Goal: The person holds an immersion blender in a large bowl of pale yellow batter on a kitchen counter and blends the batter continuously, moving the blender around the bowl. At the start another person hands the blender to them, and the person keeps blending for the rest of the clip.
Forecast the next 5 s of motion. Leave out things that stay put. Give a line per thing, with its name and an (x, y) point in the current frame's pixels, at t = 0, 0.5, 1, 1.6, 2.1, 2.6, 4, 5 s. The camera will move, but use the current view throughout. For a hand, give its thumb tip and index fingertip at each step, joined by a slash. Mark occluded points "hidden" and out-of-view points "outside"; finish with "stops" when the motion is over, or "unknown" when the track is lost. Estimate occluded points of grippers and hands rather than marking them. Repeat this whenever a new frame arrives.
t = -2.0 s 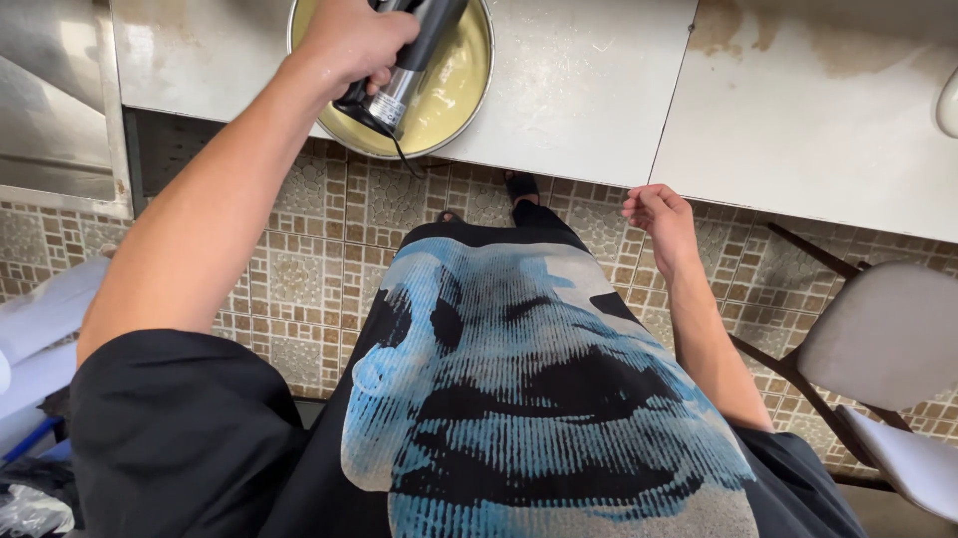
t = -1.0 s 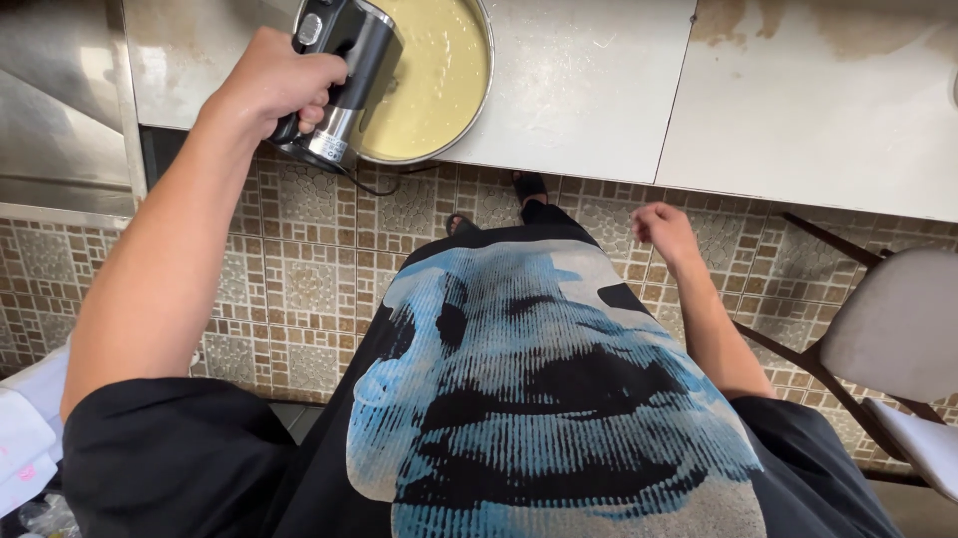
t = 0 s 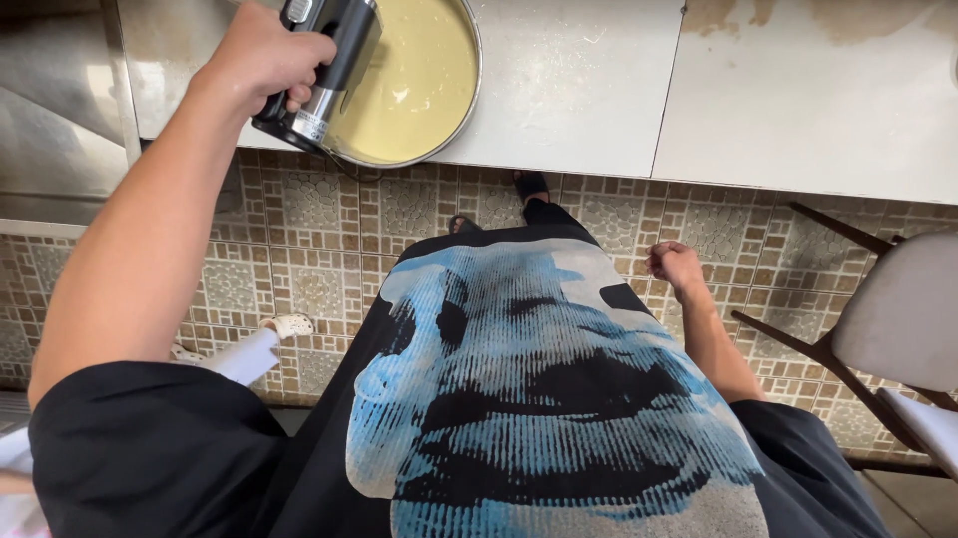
black and silver electric hand mixer: (322, 66) (334, 84) (364, 61) (345, 69) (370, 56) (323, 68) (391, 37) (327, 70)
left hand: (324, 53)/(311, 52) (335, 73)/(322, 78) (361, 43)/(352, 39) (346, 67)/(333, 74) (371, 44)/(359, 50) (323, 50)/(316, 62) (383, 23)/(372, 36) (327, 57)/(313, 66)
right hand: (657, 248)/(648, 251) (658, 248)/(649, 251) (659, 248)/(649, 252) (658, 248)/(649, 251) (671, 248)/(661, 252) (681, 243)/(671, 246) (658, 261)/(648, 263) (660, 259)/(649, 260)

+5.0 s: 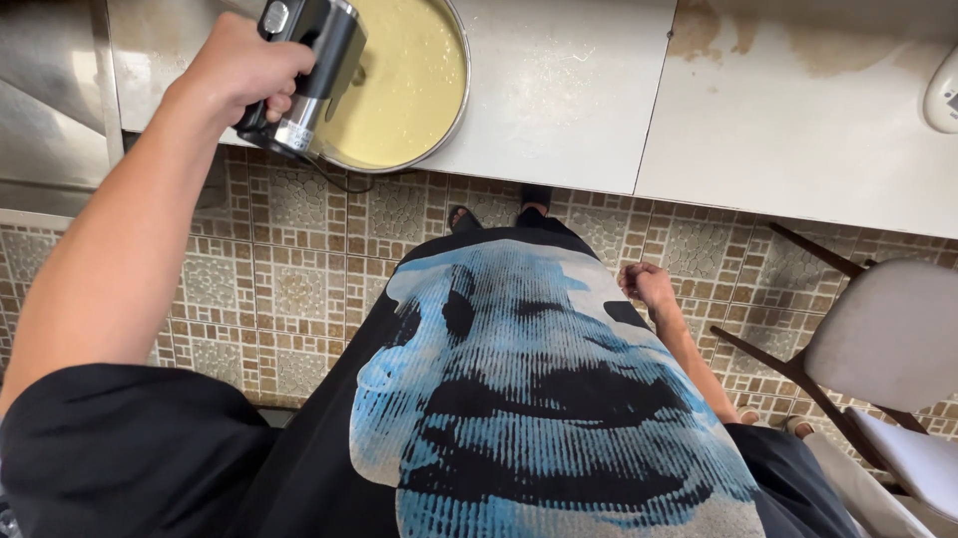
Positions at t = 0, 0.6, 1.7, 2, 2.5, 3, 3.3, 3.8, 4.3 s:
black and silver electric hand mixer: (307, 75) (367, 92) (316, 77) (312, 82) (307, 85) (314, 93) (323, 99) (345, 76) (317, 58)
left hand: (308, 62)/(294, 70) (363, 91)/(351, 94) (312, 76)/(300, 86) (307, 81)/(294, 91) (302, 84)/(289, 90) (308, 95)/(294, 101) (318, 104)/(305, 112) (341, 79)/(328, 86) (311, 50)/(298, 37)

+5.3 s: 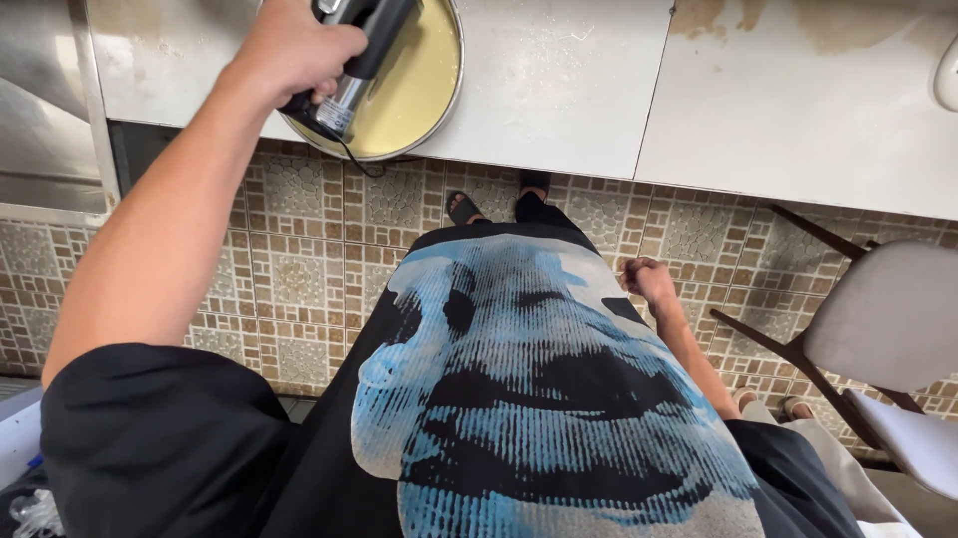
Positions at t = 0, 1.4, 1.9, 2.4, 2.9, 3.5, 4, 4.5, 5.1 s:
black and silver electric hand mixer: (359, 54) (355, 72) (310, 43) (298, 83) (377, 84) (377, 56) (357, 43) (339, 39) (301, 57)
left hand: (352, 42)/(342, 46) (348, 69)/(335, 73) (309, 33)/(296, 37) (293, 77)/(277, 81) (369, 81)/(358, 87) (368, 46)/(357, 52) (351, 32)/(342, 46) (333, 28)/(324, 42) (300, 42)/(289, 47)

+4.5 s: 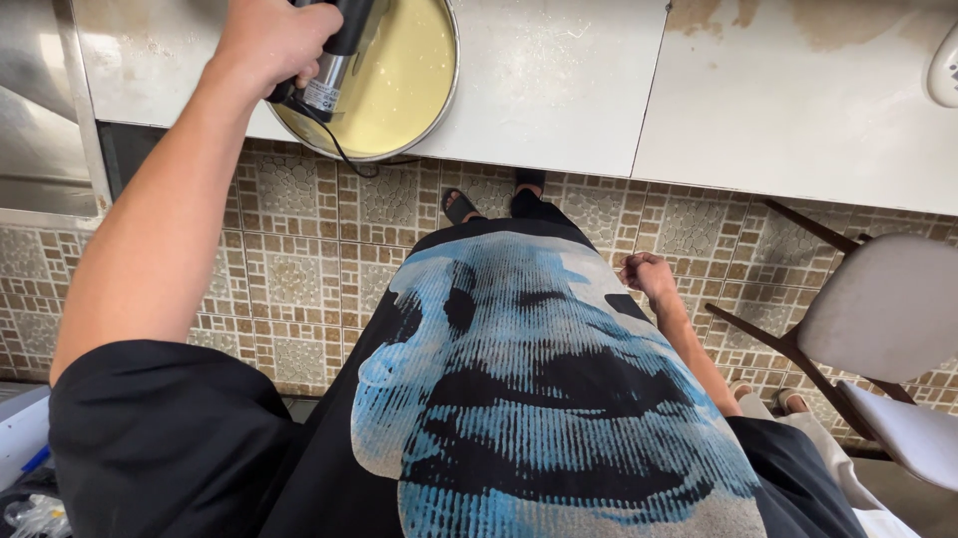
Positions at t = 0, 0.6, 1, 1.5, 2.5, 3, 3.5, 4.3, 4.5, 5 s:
black and silver electric hand mixer: (332, 33) (294, 52) (281, 78) (338, 101) (302, 52) (289, 70) (331, 79) (299, 52) (287, 62) (310, 80)
left hand: (326, 22)/(317, 36) (293, 36)/(282, 41) (280, 67)/(266, 64) (326, 94)/(310, 101) (294, 41)/(280, 41) (288, 66)/(273, 69) (322, 72)/(307, 77) (292, 42)/(279, 29) (282, 54)/(270, 53) (306, 78)/(293, 85)

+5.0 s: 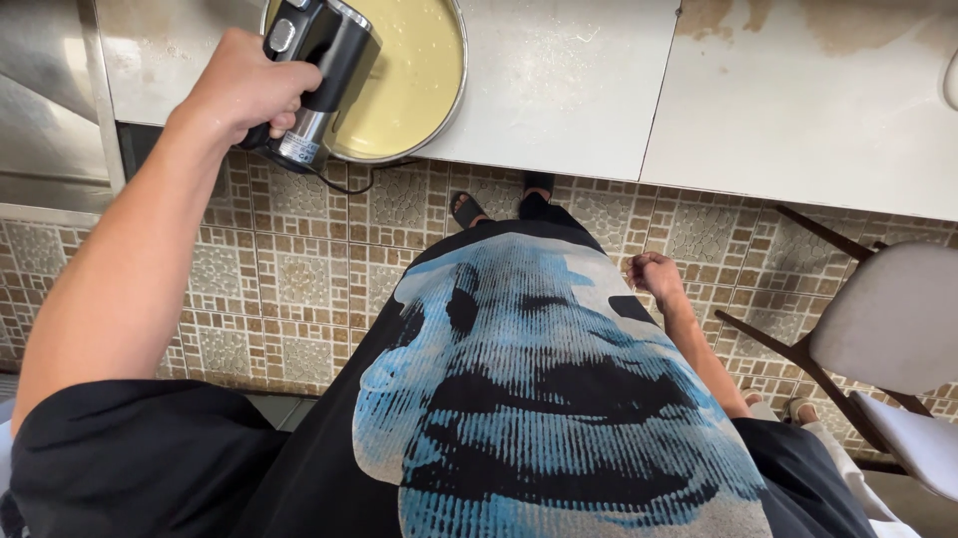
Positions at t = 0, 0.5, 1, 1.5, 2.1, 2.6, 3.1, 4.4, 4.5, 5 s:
black and silver electric hand mixer: (314, 82) (312, 53) (284, 63) (336, 77) (292, 29) (292, 64) (269, 104) (329, 10) (317, 6) (282, 33)
left hand: (310, 80)/(297, 87) (308, 46)/(295, 36) (279, 60)/(262, 67) (328, 77)/(316, 83) (276, 16)/(255, 15) (282, 60)/(263, 67) (254, 102)/(230, 108) (318, 3)/(303, 6) outside (277, 30)/(257, 35)

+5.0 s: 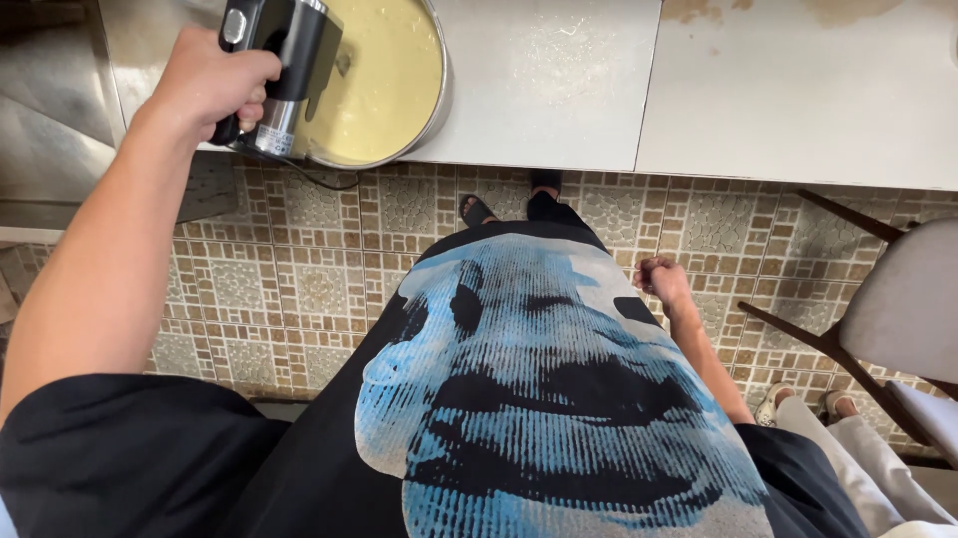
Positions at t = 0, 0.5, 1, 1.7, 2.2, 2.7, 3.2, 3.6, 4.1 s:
black and silver electric hand mixer: (280, 72) (328, 108) (321, 39) (324, 116) (320, 39) (280, 85) (334, 113) (328, 58) (286, 90)
left hand: (275, 69)/(256, 76) (319, 112)/(307, 120) (316, 30)/(303, 43) (318, 120)/(308, 130) (317, 29)/(306, 34) (278, 82)/(263, 89) (326, 114)/(314, 122) (325, 49)/(313, 57) (285, 91)/(273, 101)

